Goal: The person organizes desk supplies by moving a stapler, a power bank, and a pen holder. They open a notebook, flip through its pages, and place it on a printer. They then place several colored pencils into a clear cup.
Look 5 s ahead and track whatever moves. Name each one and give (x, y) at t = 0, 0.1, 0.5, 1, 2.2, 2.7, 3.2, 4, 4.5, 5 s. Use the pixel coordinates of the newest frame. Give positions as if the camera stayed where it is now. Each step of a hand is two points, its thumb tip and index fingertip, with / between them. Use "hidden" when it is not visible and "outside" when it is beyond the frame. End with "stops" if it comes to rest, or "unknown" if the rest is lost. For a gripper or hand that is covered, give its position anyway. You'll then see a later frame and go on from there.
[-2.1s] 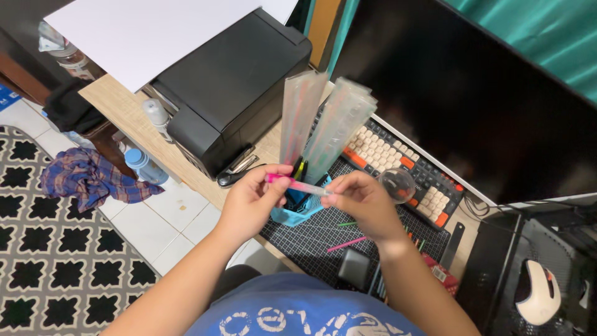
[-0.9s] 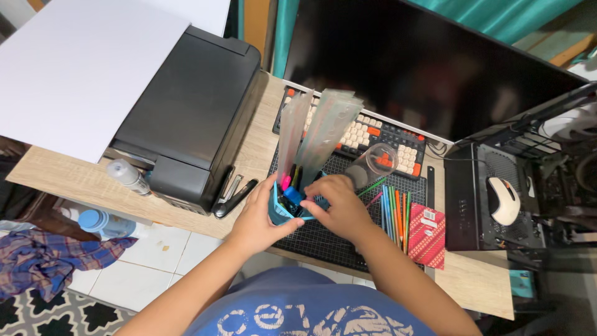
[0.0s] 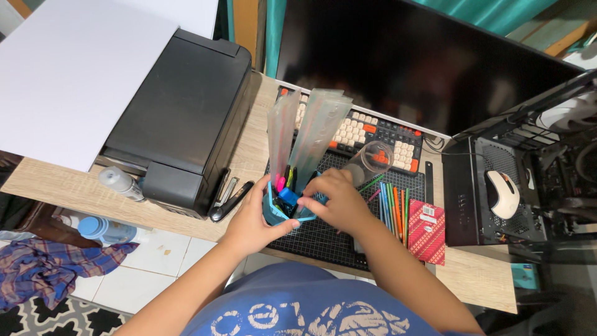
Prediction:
blue mesh pen holder: (288, 206) (288, 206) (292, 203) (306, 213) outside outside (592, 324) outside (565, 293) (570, 294)
left hand: (296, 226)/(271, 173) (296, 226)/(270, 174) (293, 226)/(267, 171) (306, 240)/(298, 188) outside outside/(517, 298) (541, 309)/(536, 264) (516, 305)/(502, 266) (484, 296)/(476, 264) (484, 296)/(479, 264)
right hand: (301, 205)/(309, 197) (303, 204)/(311, 194) (306, 229)/(323, 165) (310, 238)/(335, 183) outside outside/(554, 326) (527, 309)/(557, 279) (543, 311)/(563, 267) (507, 298)/(518, 268) (511, 297)/(514, 274)

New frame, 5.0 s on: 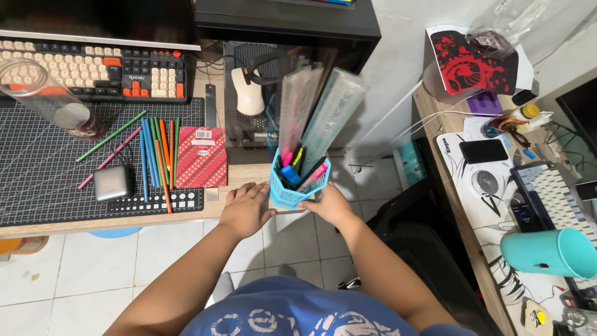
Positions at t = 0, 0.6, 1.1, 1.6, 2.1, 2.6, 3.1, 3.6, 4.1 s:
red patterned notebook: (201, 157) (201, 157) (201, 157) (213, 162) (209, 161) (210, 161) (190, 156) (138, 187) (88, 219)
left hand: (273, 214)/(265, 184) (248, 216)/(244, 186) (161, 220)/(149, 192) (179, 219)/(171, 188) (191, 217)/(181, 188) (192, 216)/(179, 191) (162, 196)/(158, 188) (91, 210)/(142, 189) (42, 239)/(94, 204)
right hand: (300, 207)/(307, 182) (337, 188)/(341, 167) (239, 186)/(240, 172) (228, 190)/(232, 185) (222, 185)/(223, 183) (222, 178)/(230, 179) (205, 172)/(212, 168) (150, 247)/(131, 224) (148, 224)/(137, 199)

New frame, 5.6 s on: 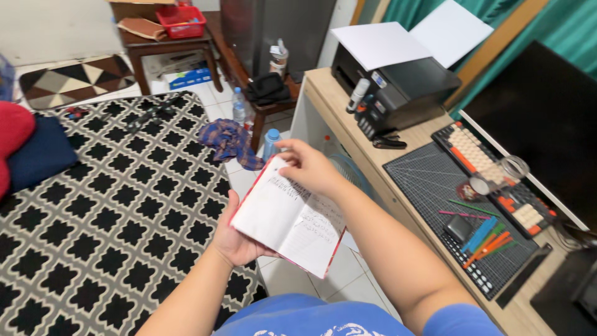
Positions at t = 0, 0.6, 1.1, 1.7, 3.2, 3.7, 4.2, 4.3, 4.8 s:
red patterned notebook: (289, 217) (272, 176) (293, 139) (296, 114) (228, 65) (214, 56) (216, 56) (219, 58) (242, 61)
left hand: (227, 190)/(281, 194) (227, 174)/(256, 163) (258, 130)/(279, 125) (257, 106)/(285, 107) (228, 69)/(233, 61) (176, 47)/(211, 58) (183, 48)/(216, 57) (189, 52)/(220, 60) (212, 50)/(241, 59)
right hand: (281, 173)/(277, 147) (306, 135)/(305, 127) (331, 141)/(329, 130) (329, 109)/(327, 96) (212, 75)/(230, 57) (244, 54)/(239, 60) (248, 52)/(231, 54) (248, 56)/(231, 57) (274, 62)/(259, 60)

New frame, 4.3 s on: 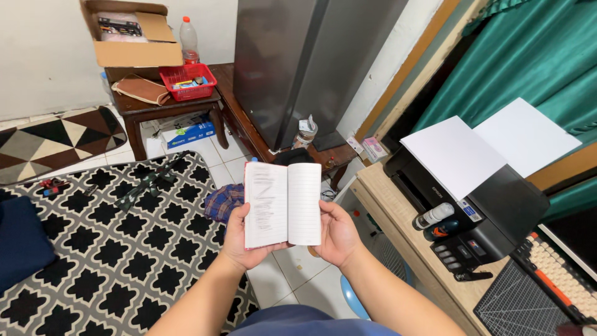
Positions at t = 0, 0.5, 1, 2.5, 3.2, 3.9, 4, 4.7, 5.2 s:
red patterned notebook: (284, 204) (310, 201) (341, 178) (330, 267) outside outside outside (315, 227) (319, 193)
left hand: (245, 203)/(280, 199) (273, 193)/(305, 193) (305, 169)/(326, 170) (307, 217)/(343, 252) outside outside outside (277, 172)/(323, 193) (285, 149)/(321, 167)
right hand: (322, 202)/(299, 202) (351, 201)/(331, 198) (382, 185)/(360, 177) (364, 326)/(354, 296) outside outside outside (349, 281)/(361, 264) (351, 238)/(363, 226)

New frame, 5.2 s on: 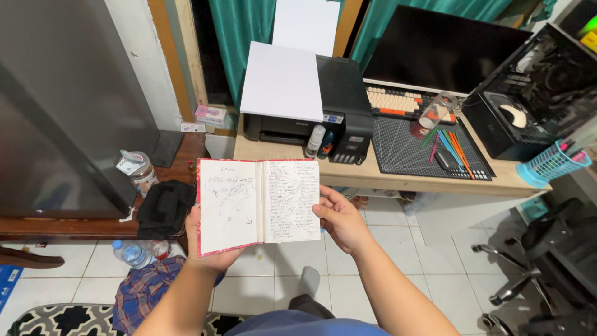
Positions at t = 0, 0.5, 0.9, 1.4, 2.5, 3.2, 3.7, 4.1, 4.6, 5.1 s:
red patterned notebook: (258, 204) (288, 137) (307, 104) (302, 89) (306, 71) (337, 48) (345, 93) (340, 93) (342, 88) (336, 78)
left hand: (192, 208)/(234, 183) (242, 133)/(272, 121) (273, 95)/(280, 87) (268, 84)/(284, 79) (290, 65)/(294, 67) (300, 49)/(294, 39) (303, 80)/(301, 66) (306, 83)/(304, 69) (310, 85)/(307, 71) (312, 79)/(308, 69)
right hand: (315, 206)/(309, 186) (340, 136)/(330, 125) (354, 99)/(347, 92) (345, 81)/(337, 75) (331, 67)/(327, 64) (350, 46)/(343, 43) (357, 84)/(359, 85) (348, 85)/(361, 82) (334, 95)/(342, 86) (331, 85)/(337, 76)

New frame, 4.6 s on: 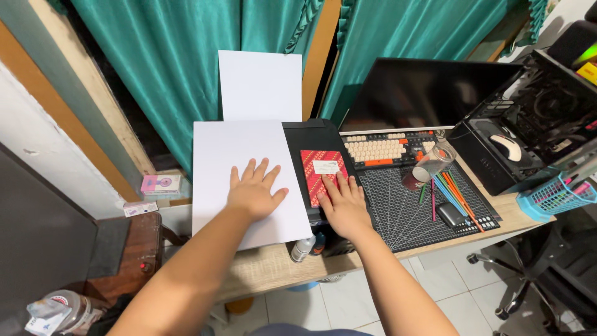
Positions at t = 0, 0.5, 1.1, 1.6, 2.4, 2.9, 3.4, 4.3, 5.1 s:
red patterned notebook: (325, 175) (313, 160) (306, 145) (305, 143) (299, 140) stops
left hand: (286, 191)/(277, 165) (287, 177)/(277, 159) (290, 169)/(283, 149) (292, 168)/(282, 148) (288, 164)/(280, 143) (390, 222)/(392, 184) (347, 293)/(376, 268) (475, 260)/(482, 258) (450, 223)/(434, 216)
right hand: (319, 196)/(325, 175) (312, 178)/(316, 159) (303, 161)/(307, 143) (301, 163)/(305, 143) (298, 158)/(303, 139) (360, 174)/(328, 165) outside/(351, 323) (531, 293)/(526, 273) (489, 230)/(483, 216)

